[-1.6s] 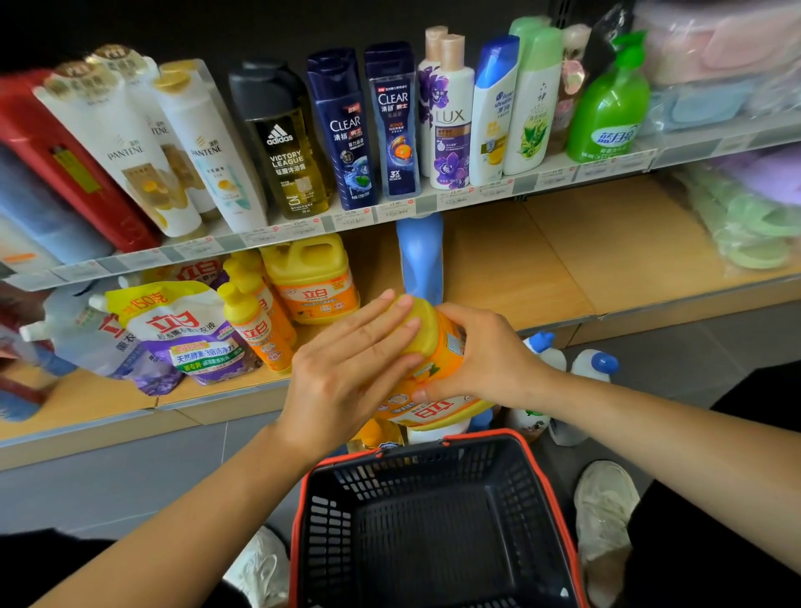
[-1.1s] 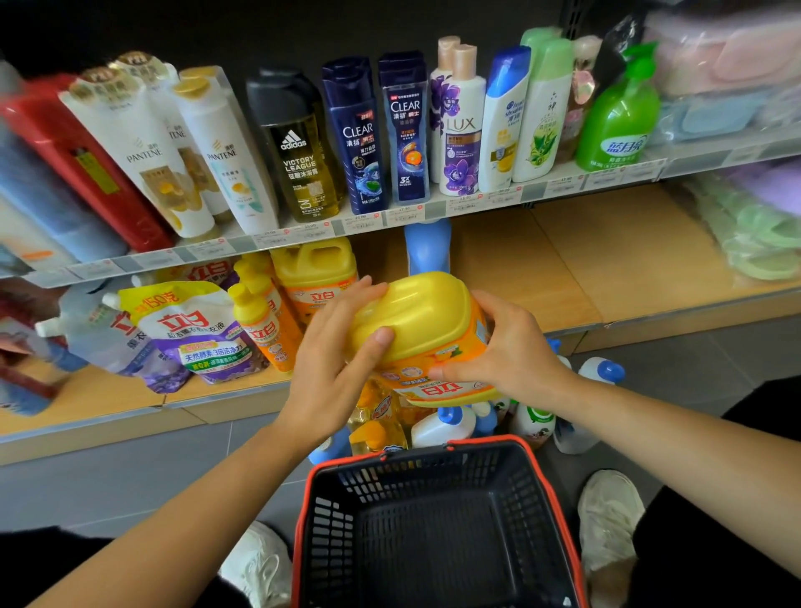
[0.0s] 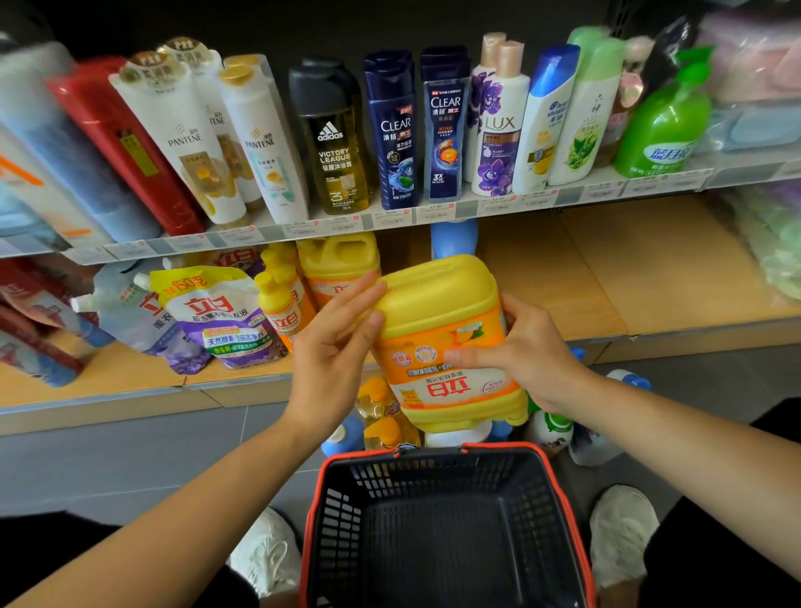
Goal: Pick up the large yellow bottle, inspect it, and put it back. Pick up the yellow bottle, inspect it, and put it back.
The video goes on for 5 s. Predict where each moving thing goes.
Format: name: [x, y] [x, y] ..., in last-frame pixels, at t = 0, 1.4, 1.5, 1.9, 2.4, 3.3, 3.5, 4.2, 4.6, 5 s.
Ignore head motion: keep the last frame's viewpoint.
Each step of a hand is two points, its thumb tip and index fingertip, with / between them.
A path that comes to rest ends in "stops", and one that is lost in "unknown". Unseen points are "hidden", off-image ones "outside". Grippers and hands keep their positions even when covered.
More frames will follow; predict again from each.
large yellow detergent jug: [444, 345] [300, 359] [281, 365] [245, 413] [287, 450] [294, 466] stops
slim yellow bottle with orange label: [283, 313] [283, 313] [283, 313] [283, 313] [282, 330] [362, 336] [387, 342] [413, 369] [412, 362] [402, 381]
left hand: [378, 318]/[380, 280] [291, 328]/[284, 319] [288, 333]/[276, 329] [265, 371]/[251, 383] [296, 436]/[286, 429] [367, 387]/[346, 328] [385, 396]/[363, 335] [397, 410]/[391, 353] [403, 404]/[391, 348] [417, 415]/[398, 362]
right hand: [452, 359]/[460, 309] [392, 347]/[390, 338] [383, 354]/[379, 348] [317, 325]/[312, 296] [272, 311]/[262, 293] [390, 295]/[386, 282] [426, 299]/[422, 290] [464, 366]/[454, 333] [461, 335]/[453, 317] [467, 324]/[466, 287]

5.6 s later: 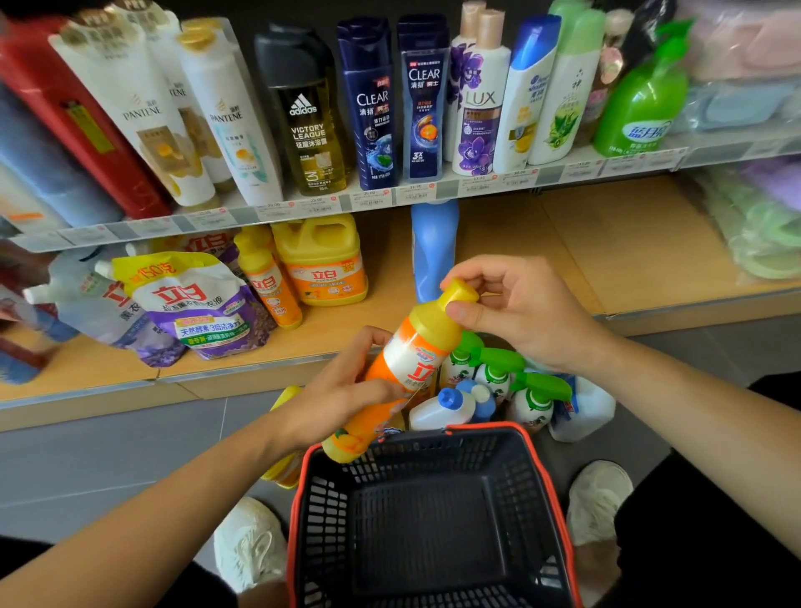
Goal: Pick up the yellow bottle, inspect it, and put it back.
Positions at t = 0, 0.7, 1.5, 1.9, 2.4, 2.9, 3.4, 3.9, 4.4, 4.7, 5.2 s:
slim yellow bottle with orange label: [398, 374] [397, 381] [385, 345] [371, 330] [353, 312] [346, 302] [351, 303] [382, 313] [415, 348] [403, 365] [426, 382]
left hand: [405, 398]/[401, 355] [424, 411]/[396, 357] [385, 334]/[390, 319] [351, 307]/[362, 315] [348, 293]/[342, 291] [350, 304]/[319, 281] [343, 296]/[318, 280] [351, 303]/[359, 331] [396, 341]/[397, 321] [385, 338]/[382, 342] [396, 368]/[404, 336]
right hand: [446, 312]/[442, 285] [458, 280]/[447, 289] [416, 390]/[417, 360] [392, 407]/[400, 362] [398, 387]/[412, 338] [389, 379]/[394, 331] [394, 385]/[415, 319] [410, 353]/[429, 292] [393, 387]/[398, 324] [381, 404]/[378, 341] [387, 389]/[385, 344]

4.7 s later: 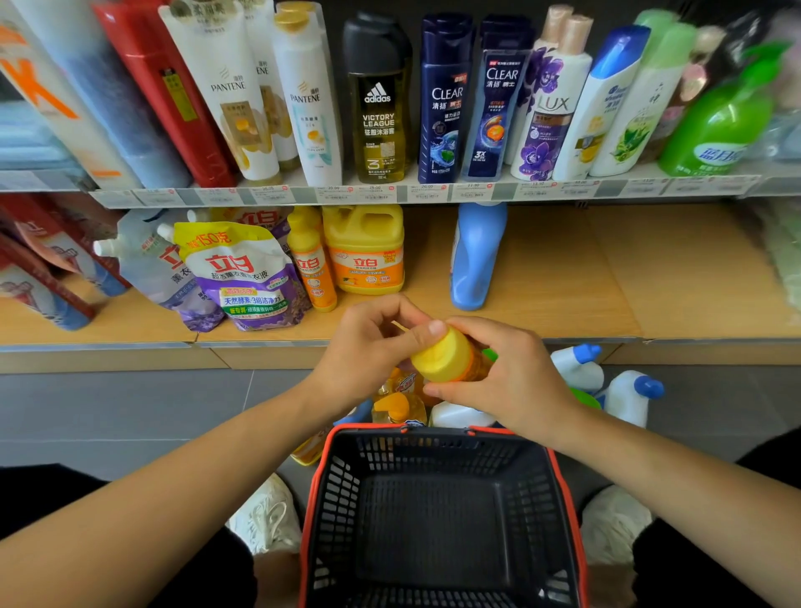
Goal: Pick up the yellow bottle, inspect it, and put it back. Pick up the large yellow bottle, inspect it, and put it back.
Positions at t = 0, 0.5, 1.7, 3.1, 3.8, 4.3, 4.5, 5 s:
slim yellow bottle with orange label: [451, 356] [471, 376] [420, 319] [348, 366] stops
large yellow detergent jug: [364, 249] [364, 249] [364, 249] [364, 249] [329, 240] [312, 244] [308, 240] [350, 256]
left hand: [437, 327]/[430, 331] [444, 358]/[455, 328] [363, 368]/[368, 339] [366, 374]/[352, 348] [352, 370]/[335, 368] [352, 370]/[333, 368] [352, 368]/[332, 367] [349, 330]/[335, 311]
right hand: [425, 391]/[428, 330] [431, 378]/[433, 333] [469, 295]/[475, 267] [389, 399]/[377, 354] [372, 276]/[399, 237] [350, 268]/[372, 246] [353, 260]/[365, 256] [382, 248]/[398, 251]

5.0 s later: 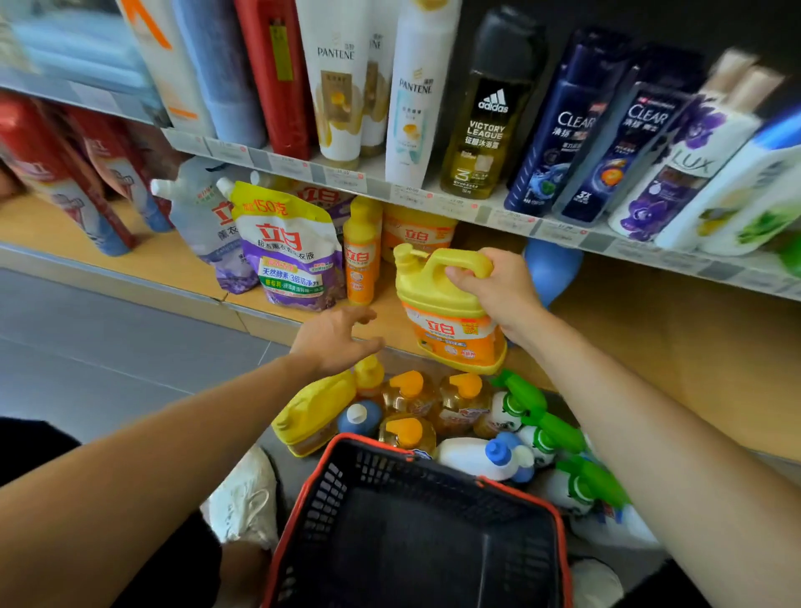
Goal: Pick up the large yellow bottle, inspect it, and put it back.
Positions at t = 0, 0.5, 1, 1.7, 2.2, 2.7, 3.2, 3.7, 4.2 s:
large yellow detergent jug: [451, 310] [530, 367] [555, 466] [586, 499] [595, 478] [585, 493] [598, 520] [595, 510] [579, 497]
left hand: [383, 339]/[373, 313] [455, 290]/[463, 263] [503, 375]/[516, 338] [520, 399]/[527, 388] [493, 349]/[518, 342] [518, 380]/[520, 339] [507, 404]/[529, 367] [494, 392]/[499, 339] [506, 380]/[504, 348]
right hand: [445, 266]/[461, 274] [552, 292]/[570, 302] [535, 404]/[558, 381] [536, 424]/[550, 395] [557, 409]/[570, 384] [555, 408]/[573, 384] [583, 434]/[583, 395] [581, 422]/[586, 386] [564, 417]/[579, 383]

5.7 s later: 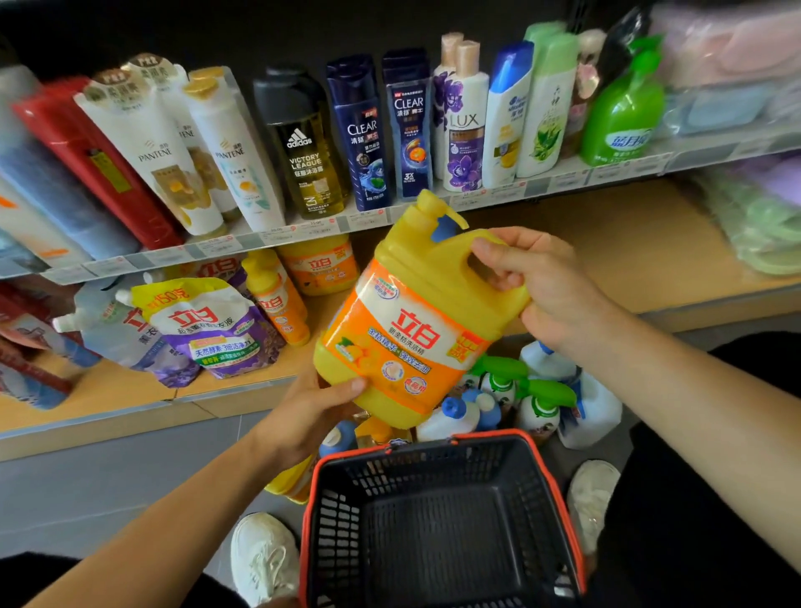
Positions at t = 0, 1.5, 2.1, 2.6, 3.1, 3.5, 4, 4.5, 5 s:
large yellow detergent jug: [419, 316] [403, 363] [403, 349] [413, 320] [408, 305] [350, 348] [351, 296] [395, 279] [390, 273]
left hand: [370, 381]/[376, 342] [395, 348]/[396, 297] [354, 335]/[348, 293] [377, 366]/[385, 346] [363, 337]/[364, 337] [349, 342]/[318, 341] [310, 298]/[292, 268] [326, 404]/[310, 393] [327, 397]/[314, 401]
right hand: [477, 246]/[472, 238] [398, 403]/[395, 323] [406, 379]/[412, 310] [420, 336]/[430, 289] [441, 309]/[453, 265] [386, 372]/[375, 284] [358, 321]/[360, 265] [377, 291]/[413, 268] [352, 311]/[365, 311]

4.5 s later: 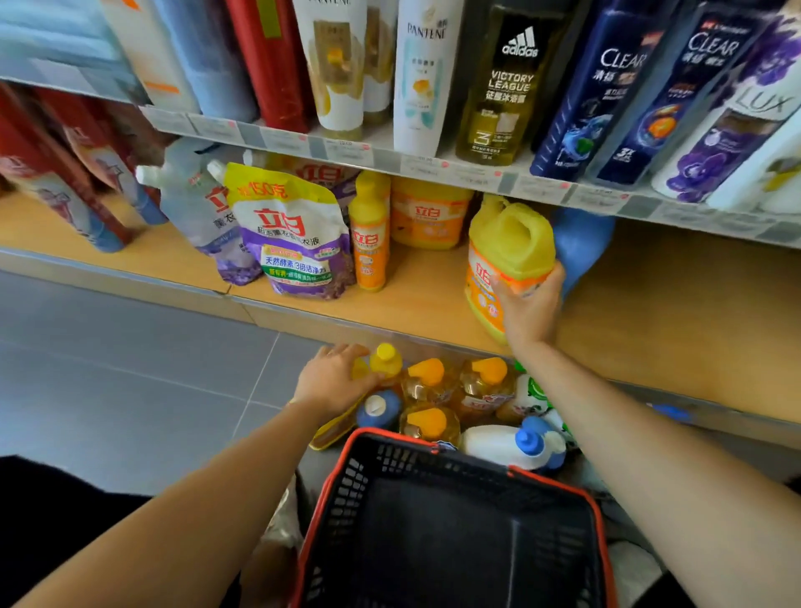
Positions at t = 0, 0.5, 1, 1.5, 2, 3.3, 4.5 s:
large yellow detergent jug: [509, 267] [506, 257] [518, 245] stops
large yellow detergent jug: [429, 213] [429, 213] [431, 208] [417, 215] [426, 251] [614, 434] [660, 453]
left hand: [383, 372]/[368, 351] [387, 366]/[368, 361] [387, 364]/[367, 363] [387, 364]/[368, 364] [386, 364]/[365, 365] [548, 357]/[539, 307] [560, 332]/[584, 316]
right hand: [491, 275]/[541, 264] [448, 284]/[460, 289] [424, 245]/[473, 221] [400, 241]/[455, 219] [416, 289]/[455, 261] [616, 376]/[641, 355] [662, 381]/[673, 371]

